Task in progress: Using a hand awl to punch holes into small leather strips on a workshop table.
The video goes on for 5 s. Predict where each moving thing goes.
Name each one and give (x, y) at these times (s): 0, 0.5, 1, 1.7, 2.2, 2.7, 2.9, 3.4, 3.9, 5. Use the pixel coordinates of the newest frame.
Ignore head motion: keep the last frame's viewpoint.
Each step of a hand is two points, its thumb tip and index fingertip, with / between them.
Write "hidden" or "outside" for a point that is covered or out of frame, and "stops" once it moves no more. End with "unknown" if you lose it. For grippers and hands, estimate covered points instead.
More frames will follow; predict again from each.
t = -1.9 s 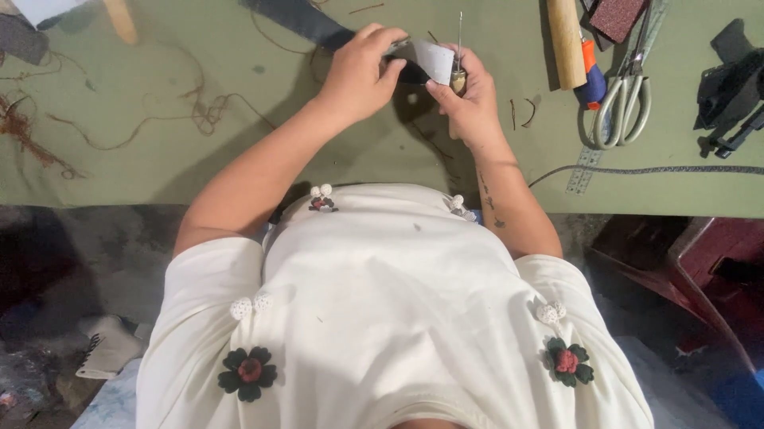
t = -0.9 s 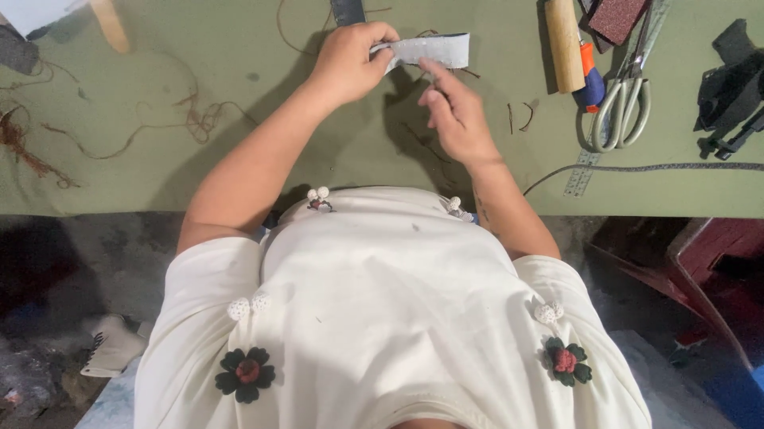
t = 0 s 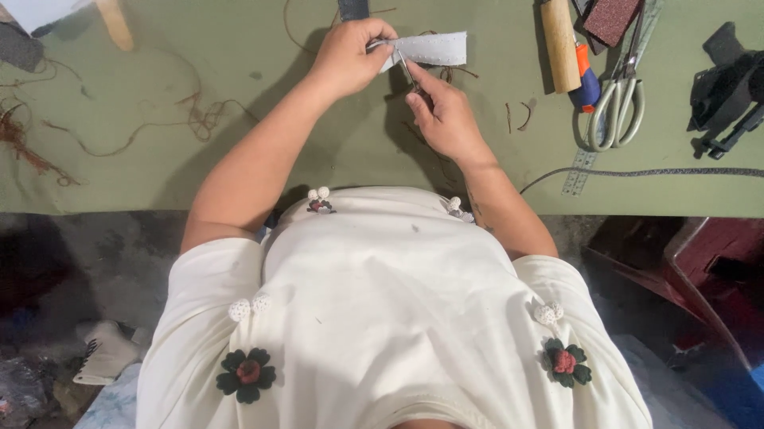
black leather strip with white backing: (408, 50) (408, 50) (410, 45) (412, 39) (420, 43) (415, 40) (397, 38) (387, 47) (384, 56) (384, 35)
wooden-handled hand awl: (413, 85) (415, 85) (415, 79) (417, 78) (417, 83) (415, 68) (420, 71) (424, 73) (418, 76) (422, 61)
long brown thread: (289, 31) (289, 31) (289, 31) (289, 31) (289, 31) (289, 31) (307, 5) (291, 64) (271, 60) (226, 32)
left hand: (388, 48)/(396, 48) (387, 47)/(396, 49) (386, 46)/(394, 47) (393, 40)/(404, 31) (404, 41)/(402, 40) (406, 56)/(406, 38) (353, 52)/(353, 45) (204, 41)/(207, 38) (180, 29)/(189, 35) (329, 35)/(331, 30)
right hand: (413, 96)/(408, 61) (412, 94)/(409, 61) (410, 86)/(406, 55) (415, 87)/(408, 54) (406, 88)/(403, 56) (410, 77)/(407, 49) (414, 74)/(413, 48) (415, 75)/(410, 57) (408, 79)/(406, 61) (413, 61)/(412, 43)

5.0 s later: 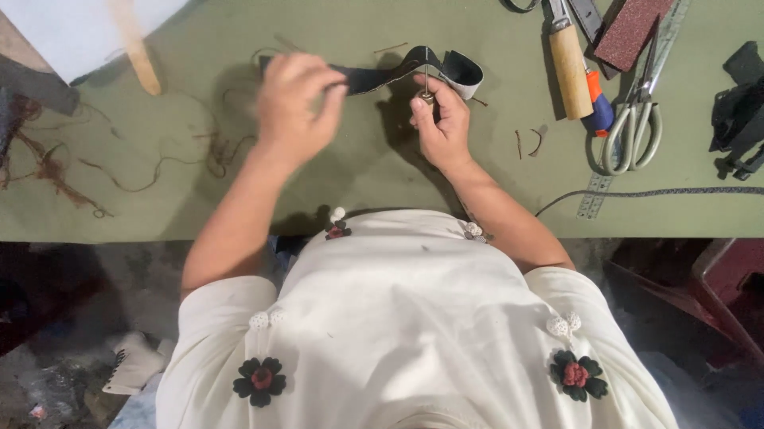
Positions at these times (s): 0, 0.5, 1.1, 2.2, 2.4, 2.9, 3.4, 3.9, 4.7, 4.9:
black leather strip with white backing: (389, 74) (405, 66) (389, 79) (400, 64) (402, 60) (396, 72) (388, 83) (414, 59) (413, 64) (411, 70)
wooden-handled hand awl: (426, 97) (423, 99) (423, 99) (416, 83) (419, 90) (419, 92) (416, 97) (427, 91) stops
long brown thread: (239, 81) (249, 85) (407, 20) (421, 23) (421, 23) (412, 23) (416, 16) (416, 28) stops
left hand: (334, 81)/(336, 76) (410, 79)/(399, 47) (411, 20)/(397, 15) (394, 62)/(405, 56) (403, 65)/(409, 57) (405, 49)/(399, 60) (418, 41)/(410, 47) (402, 61)/(419, 20) (414, 65)/(429, 58) (408, 58)/(423, 56)
right hand: (417, 98)/(416, 80) (413, 100)/(412, 74) (412, 100)/(412, 76) (412, 95)/(412, 63) (414, 95)/(414, 62) (413, 96)/(415, 64) (409, 103)/(407, 74) (427, 94)/(422, 66) stops

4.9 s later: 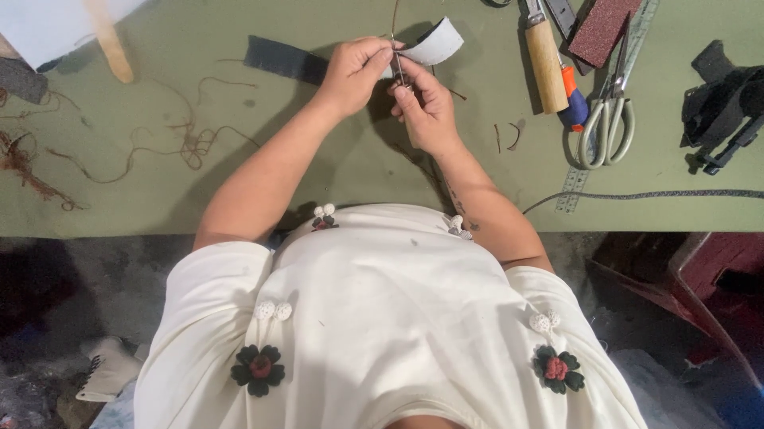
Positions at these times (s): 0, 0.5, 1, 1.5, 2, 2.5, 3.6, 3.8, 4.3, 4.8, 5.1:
black leather strip with white backing: (392, 62) (391, 57) (397, 54) (393, 58) (395, 50) (386, 53) (409, 52) (413, 57) (379, 61) (305, 47) (308, 45)
wooden-handled hand awl: (403, 86) (403, 88) (406, 93) (404, 94) (404, 92) (401, 97) (412, 95) (428, 94) (525, 82) (584, 89) (591, 92)
long brown thread: (395, 14) (396, 13) (397, 15) (396, 15) (395, 14) hidden (407, 59) (413, 60) (444, 65) (442, 50) (456, 39)
left hand: (388, 49)/(403, 48) (386, 39)/(383, 66) (393, 44)/(395, 46) (387, 41)/(387, 50) (385, 44)/(387, 54) (380, 28)/(384, 41) (402, 68)/(399, 69) (404, 71)/(399, 76) (368, 62)/(370, 62) (298, 38)/(299, 43) (302, 22)/(300, 31)
right hand: (398, 87)/(397, 59) (396, 98)/(400, 64) (398, 98)/(402, 63) (397, 99)/(399, 68) (398, 102)/(398, 67) (393, 104)/(398, 65) (405, 99)/(412, 67) (418, 93)/(432, 56) (516, 79)/(544, 38) (589, 75)/(629, 39) (607, 73)/(654, 38)

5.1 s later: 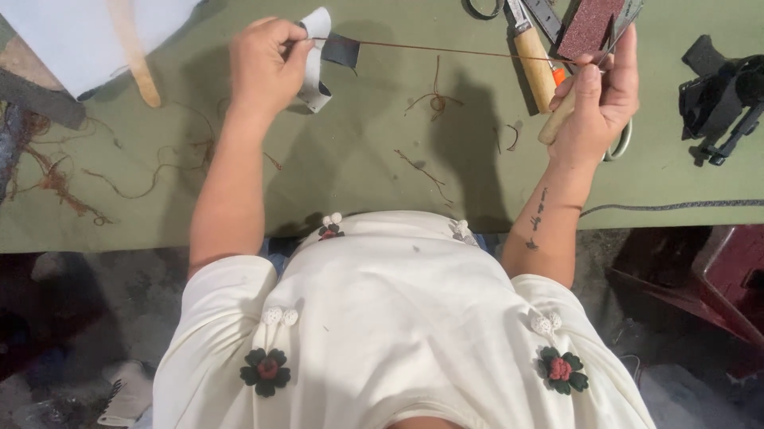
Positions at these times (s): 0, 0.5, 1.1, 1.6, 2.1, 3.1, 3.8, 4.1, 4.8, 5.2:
black leather strip with white backing: (313, 62) (242, 74) (298, 81) (345, 87) (411, 126) (407, 81) (401, 69) (401, 71) stops
wooden-handled hand awl: (578, 86) (672, 114) (659, 126) (493, 90) (445, 119) (454, 80) (470, 81) (421, 99) (413, 99) (412, 99)
long brown thread: (448, 50) (465, 54) (298, 69) (258, 46) (352, 36) stops
left hand: (307, 42)/(305, 50) (216, 20)/(216, 7) outside/(59, 7) (406, 108)/(377, 114) (404, 131)/(426, 115) (397, 82)/(396, 66) (392, 64)/(393, 62) (386, 64)/(385, 63) (384, 65)/(396, 60) (393, 60)/(396, 63)
right hand: (591, 67)/(631, 31) (694, 83)/(729, 74) (709, 90)/(733, 79) (468, 86)/(475, 53) (426, 129)/(417, 107) (427, 82)/(427, 63) (460, 61)/(463, 39) (417, 108)/(411, 72) (407, 107)/(404, 75) (406, 108)/(402, 76)

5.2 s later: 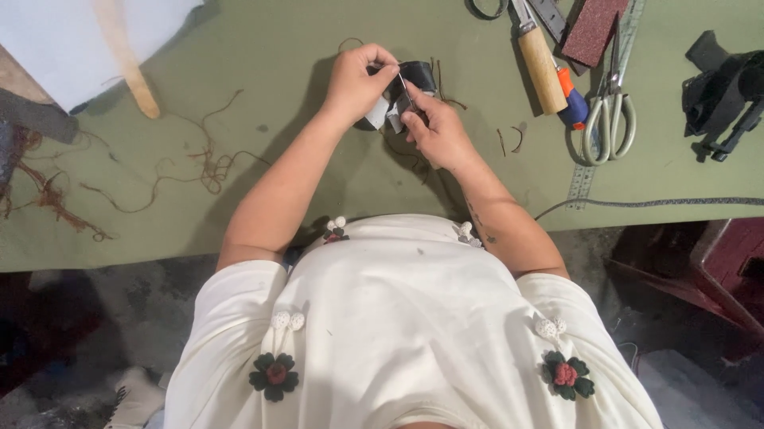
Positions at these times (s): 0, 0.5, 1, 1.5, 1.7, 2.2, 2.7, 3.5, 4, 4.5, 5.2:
black leather strip with white backing: (401, 81) (400, 80) (399, 79) (400, 79) (401, 79) (407, 79) (413, 81) (419, 86) (424, 87) (417, 76) (419, 95)
wooden-handled hand awl: (413, 105) (413, 107) (411, 105) (412, 106) (412, 106) (413, 104) (417, 107) (413, 110) (419, 109) (447, 102) (431, 114)
left hand: (393, 66)/(397, 70) (386, 73)/(396, 68) (383, 68)/(396, 66) (382, 68)/(394, 66) (384, 69)/(396, 68) (398, 66)/(399, 70) (400, 69)/(401, 71) (407, 87)/(407, 84) (407, 103)/(415, 78) (240, 91)/(246, 74) (401, 93)/(414, 90)
right hand: (407, 114)/(403, 82) (408, 115)/(403, 83) (407, 113)/(401, 89) (407, 112)/(398, 97) (407, 113)/(397, 98) (408, 111)/(398, 106) (412, 115)/(407, 97) (412, 116)/(405, 100) (414, 114)/(407, 106) (437, 101)/(434, 88) (422, 118)/(417, 96)

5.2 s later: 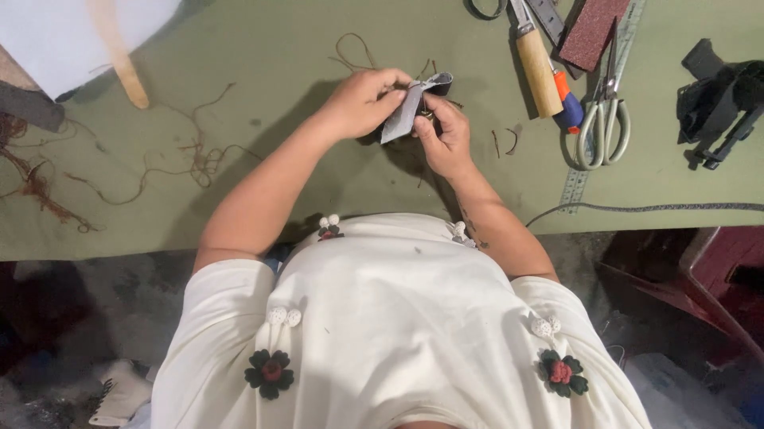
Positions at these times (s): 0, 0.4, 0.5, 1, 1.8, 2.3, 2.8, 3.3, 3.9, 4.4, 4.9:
black leather strip with white backing: (415, 95) (418, 95) (417, 94) (416, 98) (415, 95) (407, 92) (408, 92) (409, 78) (399, 79) (395, 78) (383, 72)
wooden-handled hand awl: (427, 114) (433, 112) (433, 113) (434, 114) (428, 114) (417, 110) (419, 105) (409, 99) (408, 98) (409, 108) (418, 120)
long brown thread: (349, 43) (346, 79) (311, 82) (252, 88) (256, 92) (252, 90) (251, 91) (251, 91) (251, 91) (250, 90) (252, 95)
left hand: (398, 92)/(411, 89) (275, 85)/(284, 86) (212, 88)/(221, 81) (54, 84)/(41, 70) (402, 84)/(405, 89) (389, 55)/(390, 57) (369, 93)/(373, 94) (396, 84)/(396, 72) (388, 64)/(388, 71) (387, 60)/(387, 68) (378, 52)/(374, 60)
right hand: (418, 118)/(414, 96) (423, 115)/(421, 94) (423, 116)/(420, 95) (425, 118)/(420, 96) (420, 117)/(413, 94) (411, 115)/(407, 93) (415, 109)/(410, 95) (406, 99)/(393, 86) (401, 99)/(397, 74) (403, 112)/(404, 81) (411, 124)/(405, 98)

